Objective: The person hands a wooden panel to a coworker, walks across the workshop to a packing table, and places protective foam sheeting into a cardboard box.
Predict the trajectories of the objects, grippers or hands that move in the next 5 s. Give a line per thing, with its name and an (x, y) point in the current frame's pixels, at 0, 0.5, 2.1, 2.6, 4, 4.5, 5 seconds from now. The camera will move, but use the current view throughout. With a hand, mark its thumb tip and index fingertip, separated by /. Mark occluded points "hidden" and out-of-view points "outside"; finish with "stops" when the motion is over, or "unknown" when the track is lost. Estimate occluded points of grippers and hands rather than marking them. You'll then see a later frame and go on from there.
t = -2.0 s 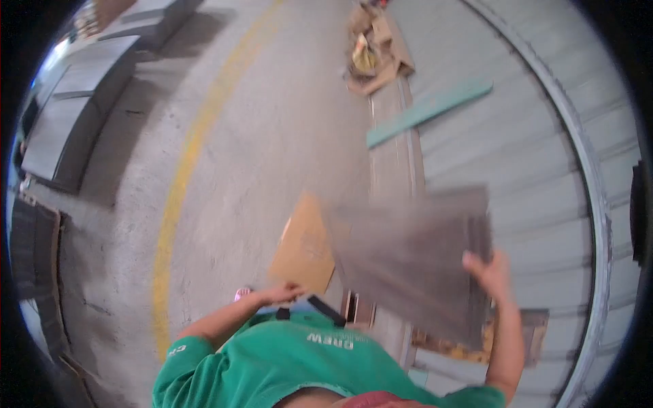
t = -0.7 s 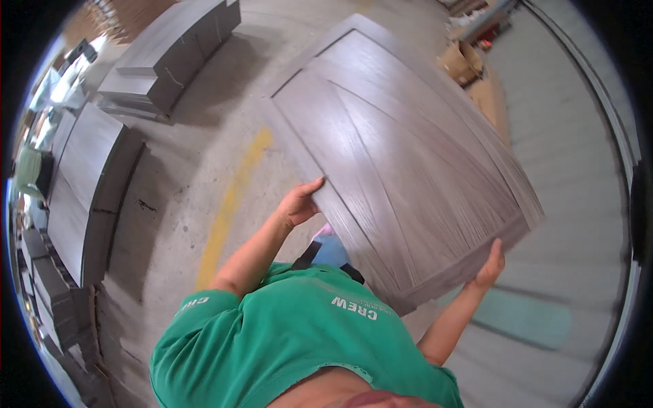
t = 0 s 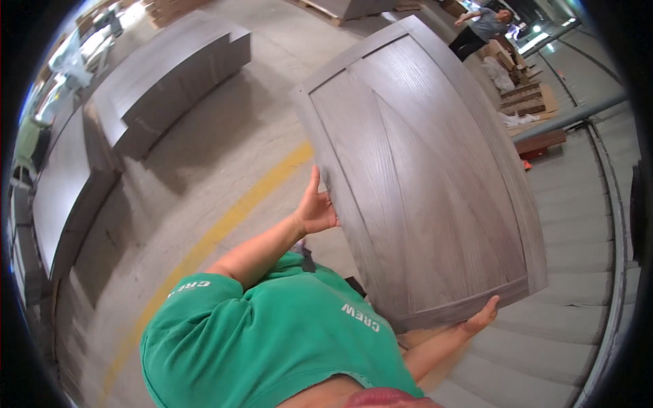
gray wooden door panel: (423, 178) (442, 135) (442, 85) (443, 75) hidden hidden hidden
left hand: (315, 168)/(357, 186) (358, 84)/(347, 96) (417, 55)/(402, 55) (414, 55)/(399, 55) (342, 87)/(333, 88) (331, 74)/(327, 78) (323, 56)/(319, 60)
right hand: (495, 297)/(494, 286) (517, 215)/(513, 218) unknown

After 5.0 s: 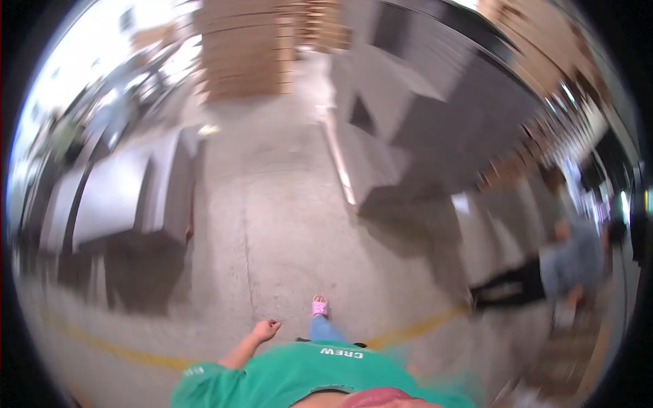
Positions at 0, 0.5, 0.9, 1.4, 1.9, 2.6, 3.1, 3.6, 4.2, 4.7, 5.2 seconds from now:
left hand: (279, 327)/(275, 326) (228, 298)/(233, 305) (220, 246)/(220, 255) (186, 151)/(185, 158) (181, 125)/(181, 130) (184, 124)/(185, 129) (138, 103)/(137, 108) (132, 122)/(132, 127) (111, 123)/(112, 127) (95, 130)/(95, 133) (100, 124)/(100, 128)
right hand: (403, 372)/(405, 374) (353, 228)/(358, 230) (288, 171)/(290, 174) (277, 117)/(280, 118) (226, 81)/(229, 82) (194, 69)/(195, 71) (178, 79)/(180, 80) (147, 86)/(149, 87) (112, 97)/(113, 99) (102, 97)/(100, 98) (103, 107)/(104, 109)

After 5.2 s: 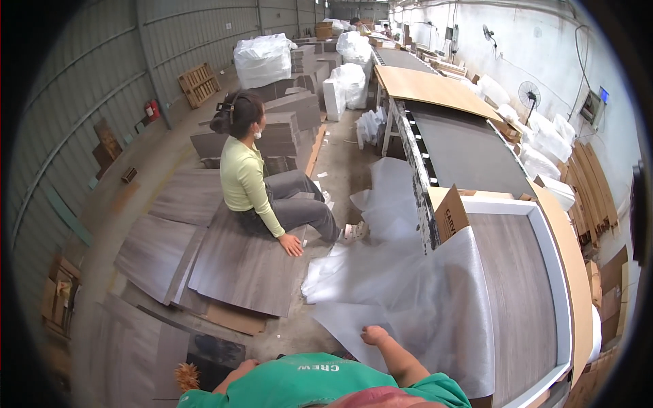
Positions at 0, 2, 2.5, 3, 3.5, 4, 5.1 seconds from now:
translucent white foam sheet: (428, 311) (438, 316) (439, 315) (433, 318) (429, 316) (432, 313) (429, 296)
left hand: (264, 366)/(260, 364) (269, 349)/(270, 344) (265, 354)/(265, 351) (270, 354)/(270, 354) (269, 352)/(269, 350) (275, 351)/(276, 349) (297, 329)/(295, 329)
right hand: (364, 337)/(366, 334) (368, 355)/(372, 355) (365, 362)/(367, 361) (367, 362)/(370, 360) (366, 358)/(370, 358) (368, 361)/(372, 359) (414, 253)/(416, 246)

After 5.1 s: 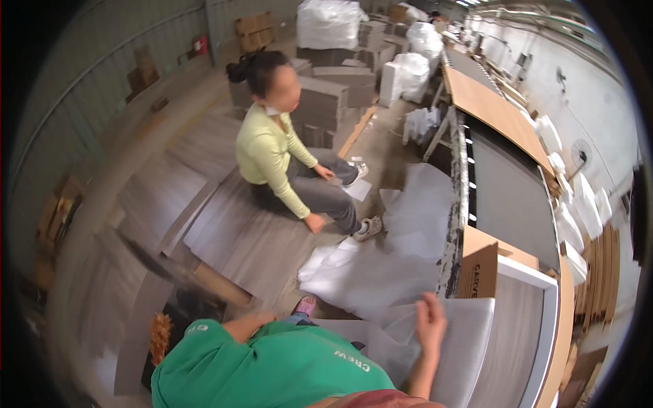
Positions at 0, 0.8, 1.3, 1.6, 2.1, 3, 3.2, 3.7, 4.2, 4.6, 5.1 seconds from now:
translucent white foam sheet: (418, 347) (439, 337) (434, 335) (431, 339) (428, 345) (437, 351) (432, 353) (438, 356) (430, 365) (424, 341) (427, 342)
left hand: (277, 324)/(275, 322) (272, 284)/(268, 282) (288, 280)/(287, 279) (276, 283)/(274, 280) (271, 289)/(271, 287) (269, 300)/(266, 299) (274, 296)/(271, 295) (279, 292)/(279, 290) (278, 293)/(275, 292) (281, 288)/(278, 283) (283, 289)/(286, 285)
right hand: (423, 308)/(427, 300) (504, 313)/(494, 324) (506, 313)/(498, 328) (505, 314)/(499, 327) (504, 315)/(499, 329) (508, 314)/(506, 329) (510, 315)/(507, 331) (508, 316)/(506, 332) (513, 324)/(509, 338) (504, 325)/(500, 337) (508, 318)/(504, 333)

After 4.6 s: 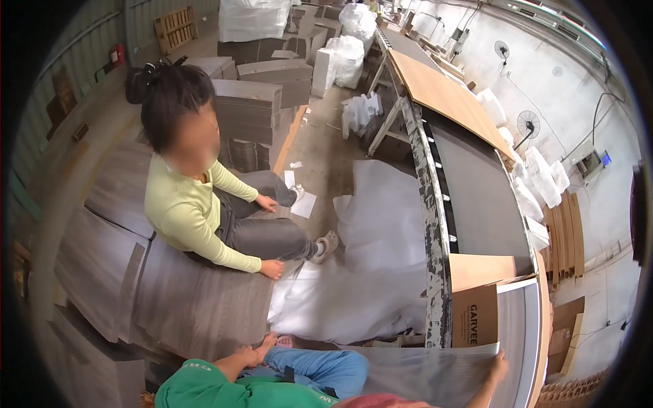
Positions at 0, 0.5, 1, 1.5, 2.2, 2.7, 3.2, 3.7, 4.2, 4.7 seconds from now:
translucent white foam sheet: (428, 374) (431, 374) (428, 380) (429, 378) (430, 375) (428, 378) (428, 380) (428, 383) (425, 394) (429, 395)
left hand: (264, 359)/(258, 352) (266, 357)/(266, 349) (269, 358)/(275, 338) (270, 360)/(274, 339) (270, 357)/(276, 339) (271, 357)/(277, 340) (270, 354)/(275, 338) (265, 362)/(262, 355) stops

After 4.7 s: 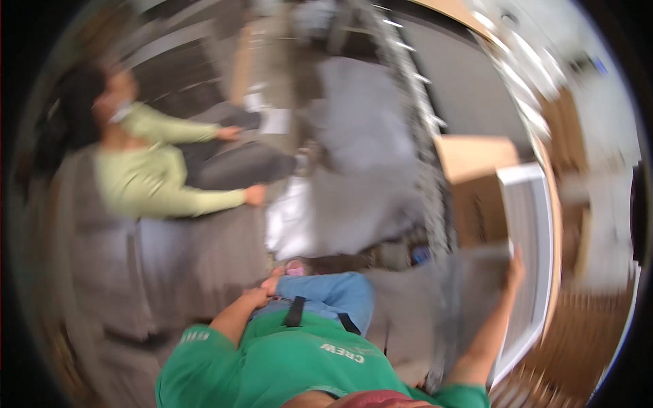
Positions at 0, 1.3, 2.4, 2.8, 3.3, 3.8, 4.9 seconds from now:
translucent white foam sheet: (444, 306) (449, 285) (455, 279) (457, 301) (453, 309) (463, 307) (475, 306)
left hand: (273, 299)/(266, 294) (87, 208)/(76, 225) (294, 271)/(289, 266) (282, 280)/(277, 275) (274, 292)/(271, 282) (283, 296)/(292, 282) (206, 213)/(205, 207)
right hand: (515, 258)/(515, 252) (516, 242)/(511, 251) stops

